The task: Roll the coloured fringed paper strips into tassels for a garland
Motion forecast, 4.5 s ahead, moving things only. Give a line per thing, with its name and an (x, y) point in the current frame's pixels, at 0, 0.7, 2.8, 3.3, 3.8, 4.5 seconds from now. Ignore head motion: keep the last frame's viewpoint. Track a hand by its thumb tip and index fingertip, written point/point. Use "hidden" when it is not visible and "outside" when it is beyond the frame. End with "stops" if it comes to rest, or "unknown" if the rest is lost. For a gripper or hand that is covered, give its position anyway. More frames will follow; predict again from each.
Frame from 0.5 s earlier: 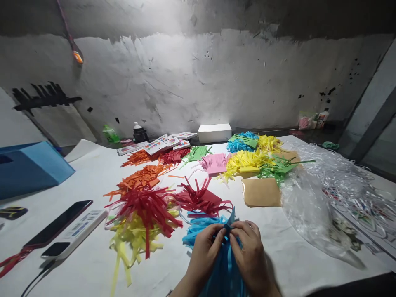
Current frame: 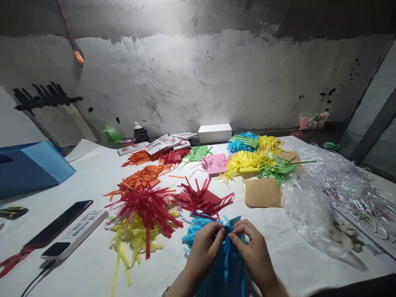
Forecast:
blue fringed paper sheet: (226, 256) (228, 259) (246, 220) (246, 220) (249, 246) (232, 256)
stack of dark red fringed paper: (202, 199) (202, 199) (200, 199) (196, 154) (198, 163) (198, 163)
left hand: (224, 229)/(227, 235) (223, 232)/(231, 233) (205, 187)/(204, 184) (203, 163)/(202, 159) (248, 229)/(253, 233) (231, 222)/(235, 242)

